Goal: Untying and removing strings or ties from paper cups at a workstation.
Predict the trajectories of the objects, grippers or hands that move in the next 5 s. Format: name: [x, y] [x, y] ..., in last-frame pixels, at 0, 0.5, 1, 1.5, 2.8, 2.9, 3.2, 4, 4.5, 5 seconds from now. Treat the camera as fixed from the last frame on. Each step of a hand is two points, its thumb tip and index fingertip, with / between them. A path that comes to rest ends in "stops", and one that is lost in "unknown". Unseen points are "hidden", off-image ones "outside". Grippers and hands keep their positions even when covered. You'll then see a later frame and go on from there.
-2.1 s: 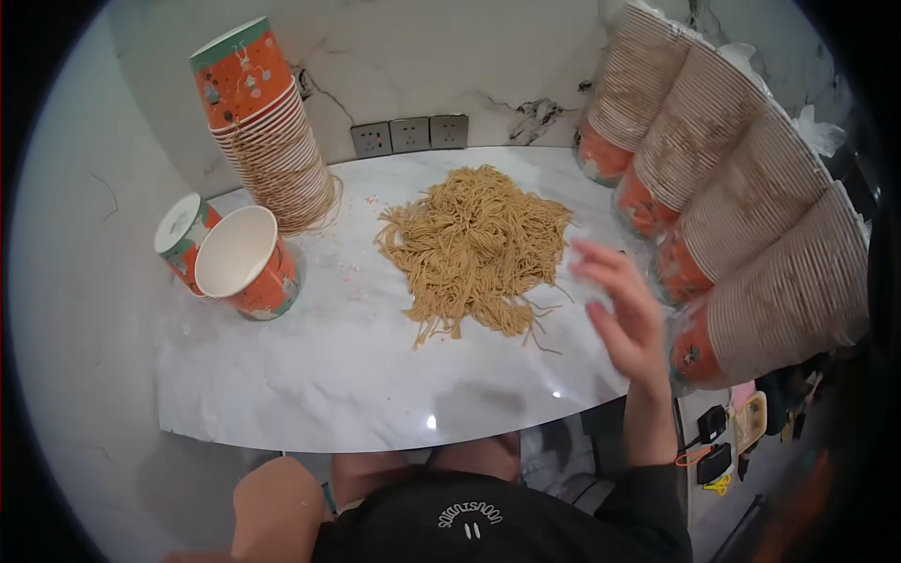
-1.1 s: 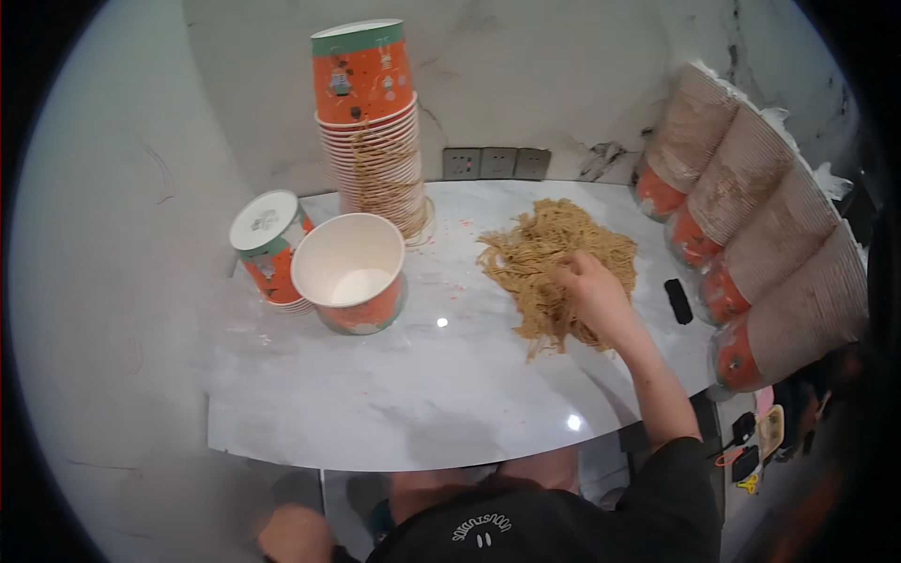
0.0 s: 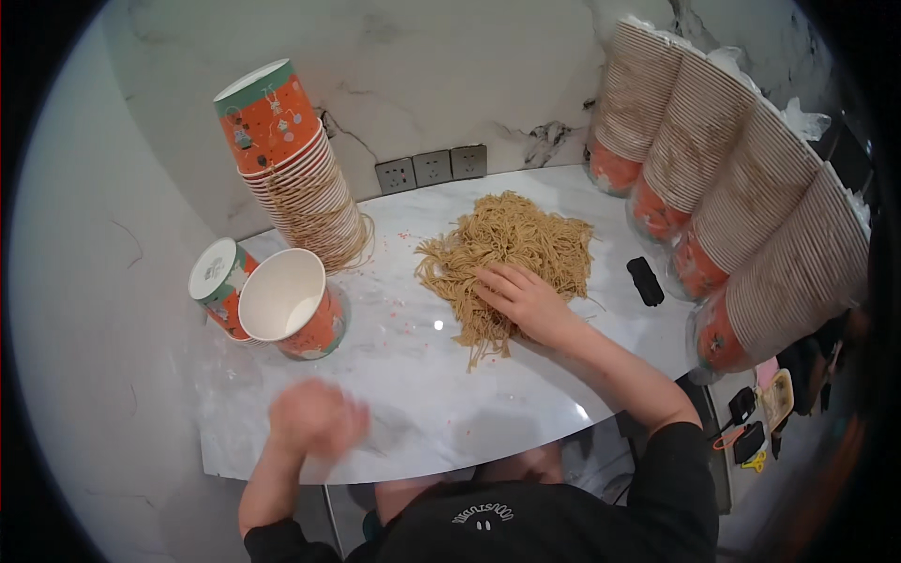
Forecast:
orange printed paper bucket: [293, 304] [320, 323] [329, 326] [329, 326] [396, 298] [393, 299] [401, 306] [402, 312] [416, 320] [410, 320]
piece of tan twine: hidden [477, 278] [387, 327] [387, 326] [401, 277] [397, 276] [395, 285] [407, 302] [429, 267] [421, 291]
left hand: [349, 405]/[346, 405] [365, 349]/[355, 324] [367, 345]/[374, 331] [378, 325]/[377, 323] [368, 328]/[376, 283] [369, 328]/[377, 276] [384, 306]/[384, 265] [382, 310]/[385, 300] [382, 319]/[387, 263] [394, 325]/[411, 273]
right hand: [504, 307]/[483, 286] [484, 277]/[484, 272] [409, 333]/[394, 322] [386, 368]/[374, 260] [413, 285]/[412, 275] [413, 282]/[412, 272] [408, 289]/[407, 279] [404, 311]/[404, 303] [429, 272]/[431, 262] [436, 293]/[436, 279]

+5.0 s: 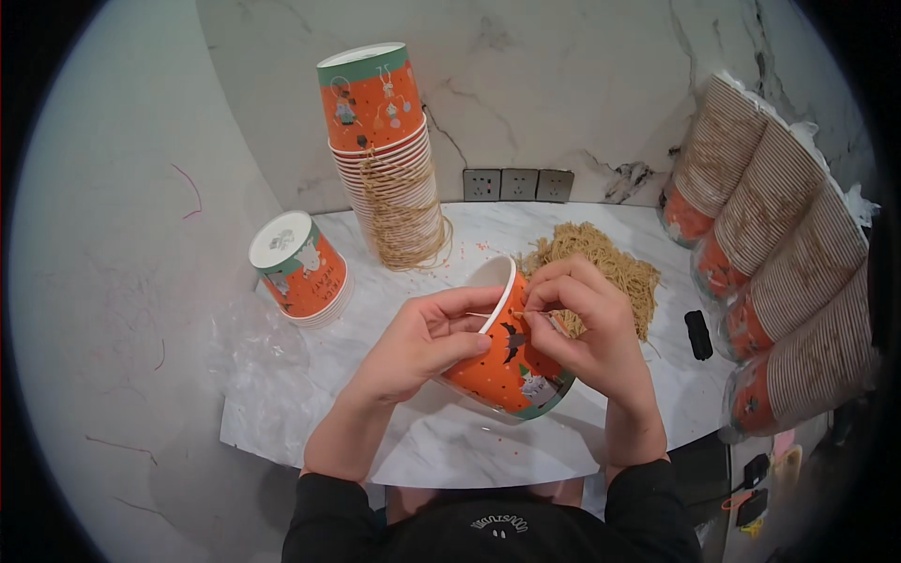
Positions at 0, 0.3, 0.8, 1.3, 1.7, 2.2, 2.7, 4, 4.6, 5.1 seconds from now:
orange printed paper bucket: [507, 342] [504, 341] [457, 328] [477, 353] [480, 377] [488, 398] [497, 395] [474, 403] stops
piece of tan twine: [521, 314] [519, 314] [498, 310] [501, 302] [478, 322] [480, 320] [479, 321] [466, 326] [451, 325] [449, 321]
left hand: [490, 344]/[509, 293] [490, 339]/[510, 296] [486, 318]/[493, 302] [480, 328]/[473, 321] [464, 317]/[463, 309] [463, 318]/[473, 294] [468, 330]/[474, 323] [437, 340]/[438, 332] [438, 329]/[432, 319] [445, 323]/[446, 312]
right hand: [535, 319]/[539, 306] [533, 323]/[536, 308] [510, 321]/[512, 307] [515, 316]/[518, 307] [489, 334]/[489, 314] [487, 328]/[487, 321] [486, 327]/[486, 321] [474, 322]/[478, 315] [461, 317]/[463, 312] [461, 324]/[460, 318]

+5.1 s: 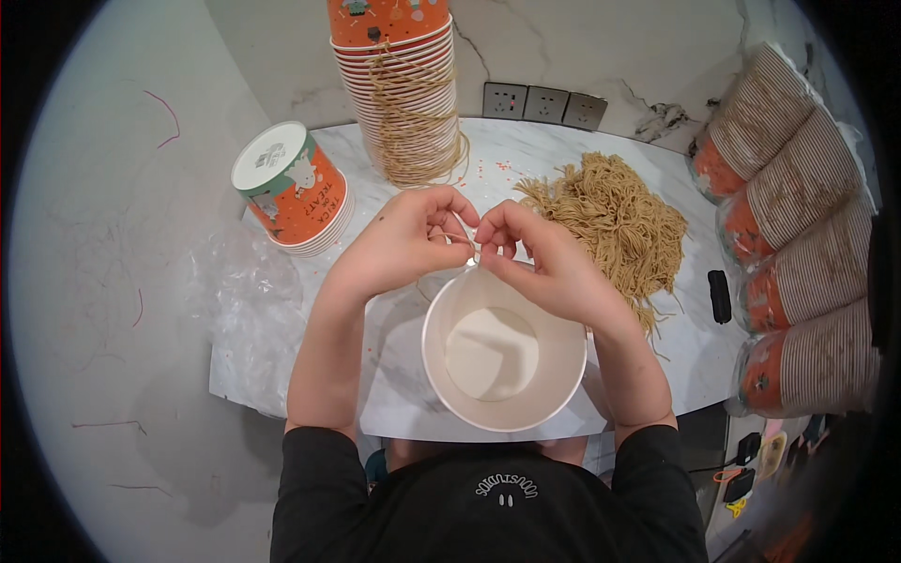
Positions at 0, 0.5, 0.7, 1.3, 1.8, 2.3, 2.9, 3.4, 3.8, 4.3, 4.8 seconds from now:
piece of tan twine: [474, 251] [484, 258] [488, 253] [490, 247] [492, 244] [486, 257] [491, 240] [500, 232] [501, 238] [498, 237] [494, 241]
left hand: [470, 253]/[470, 240] [474, 250]/[481, 246] [477, 247]/[483, 246] [477, 231]/[481, 237] [492, 228]/[483, 245] [484, 242]/[483, 248] [483, 232]/[480, 225] [492, 228]/[488, 218] [495, 231]/[489, 223] [478, 243]/[478, 237] [490, 235]/[491, 242]
right hand: [490, 256]/[489, 247] [490, 271]/[499, 250] [485, 270]/[502, 248] [491, 253]/[503, 244] [499, 246]/[506, 236] [497, 255]/[499, 246] [502, 233]/[506, 232] [505, 225]/[507, 228] [509, 238]/[512, 236] [503, 237]/[503, 238] [502, 244]/[505, 239]

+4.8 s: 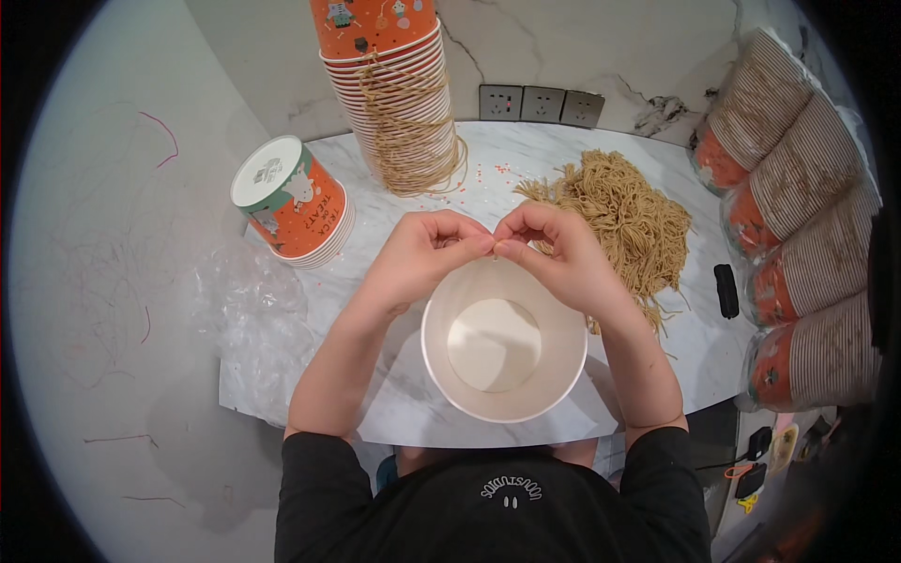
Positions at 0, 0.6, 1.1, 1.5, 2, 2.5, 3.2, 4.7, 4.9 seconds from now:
orange printed paper bucket: [504, 339] [500, 341] [493, 354] [493, 356] [469, 366] [451, 369] [501, 290] [510, 269] [510, 269]
piece of tan twine: [493, 248] [484, 252] [483, 251] [466, 250] [440, 253] [436, 253] [394, 232] [479, 291] [490, 289]
left hand: [489, 241]/[490, 248] [474, 235]/[470, 242] [479, 227]/[475, 235] [455, 223]/[457, 213] [424, 221]/[432, 214] [428, 215]/[437, 208] [374, 221]/[371, 213] [465, 294]/[454, 311] [478, 310]/[467, 311]
right hand: [502, 250]/[504, 245] [498, 270]/[506, 262] [481, 236]/[483, 251] [483, 258]/[478, 267] [485, 272]/[478, 278] [465, 259]/[440, 277] [520, 222]/[519, 217] [489, 308]/[487, 293] [515, 297]/[516, 286]

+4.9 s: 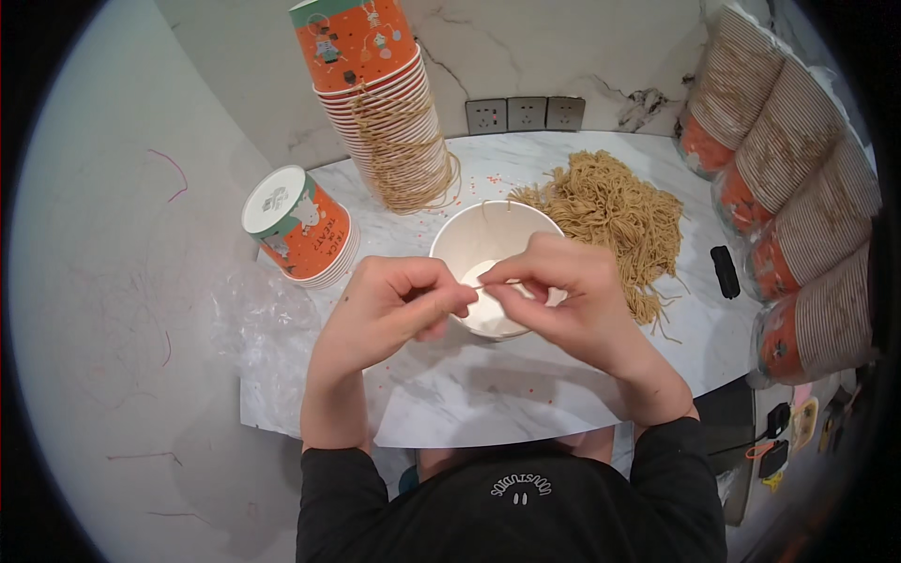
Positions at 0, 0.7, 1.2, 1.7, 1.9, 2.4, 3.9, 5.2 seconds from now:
orange printed paper bucket: [497, 266] [461, 269] [467, 268] [477, 277] [477, 284] [480, 305] [485, 284] [470, 321]
piece of tan twine: [480, 286] [499, 292] [457, 301] [486, 284] [487, 263] [492, 262] [495, 268] [488, 261]
left hand: [471, 306]/[462, 309] [432, 274]/[441, 243] [437, 264]/[438, 230] [457, 282]/[457, 245] [464, 271]/[464, 236] [471, 279]/[477, 241] [472, 290]/[483, 237] [481, 275]/[481, 246]
right hand: [504, 290]/[503, 280] [534, 276]/[532, 260] [487, 307]/[473, 281] [504, 277]/[507, 270] [514, 267]/[518, 252] [517, 268]/[517, 255] [513, 272]/[513, 263] [509, 276]/[498, 249]

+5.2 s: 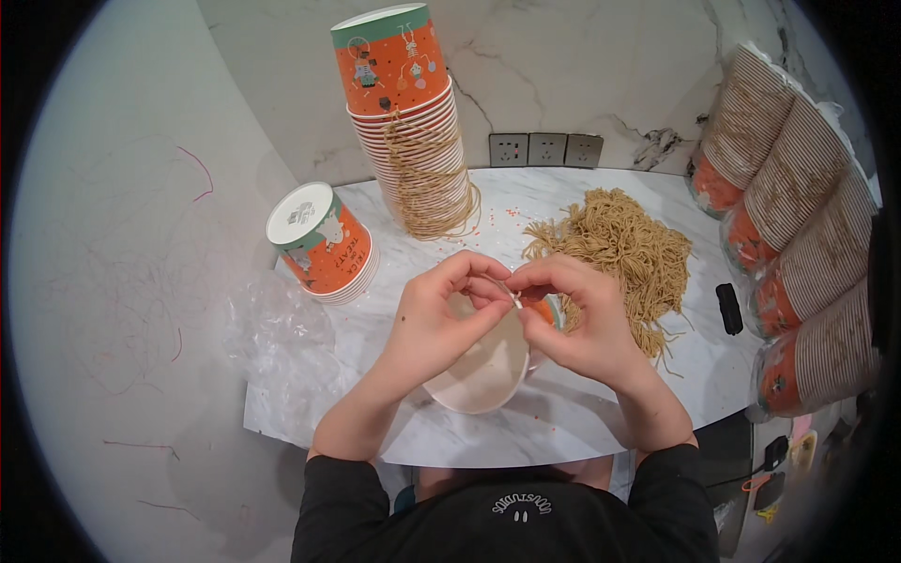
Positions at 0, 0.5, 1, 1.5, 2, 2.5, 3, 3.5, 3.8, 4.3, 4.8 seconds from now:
orange printed paper bucket: [489, 346] [515, 382] [543, 372] [540, 392] [531, 386] [532, 386] [527, 385] [524, 387] [521, 385] [519, 369] [516, 367]
piece of tan twine: [510, 291] [504, 305] [516, 306] [514, 311] [500, 309] [486, 309] [496, 314] [499, 306] [504, 304] [507, 282] [505, 282]
left hand: [501, 304]/[504, 277] [495, 299]/[498, 284] [504, 296]/[500, 297] [504, 322]/[499, 312] [491, 310]/[487, 306] [488, 292]/[492, 305] [490, 299]/[495, 305] [494, 297]/[496, 299] [500, 295]/[500, 294] [502, 279]/[498, 274] [499, 279]/[497, 274]
right hand: [528, 306]/[519, 281] [524, 318]/[518, 306] [531, 310]/[520, 297] [531, 310]/[531, 303] [519, 317]/[514, 310] [518, 312]/[512, 305] [503, 318]/[514, 309] [509, 310]/[513, 301] [513, 301]/[517, 293] [515, 278]/[517, 278] [510, 276]/[514, 277]

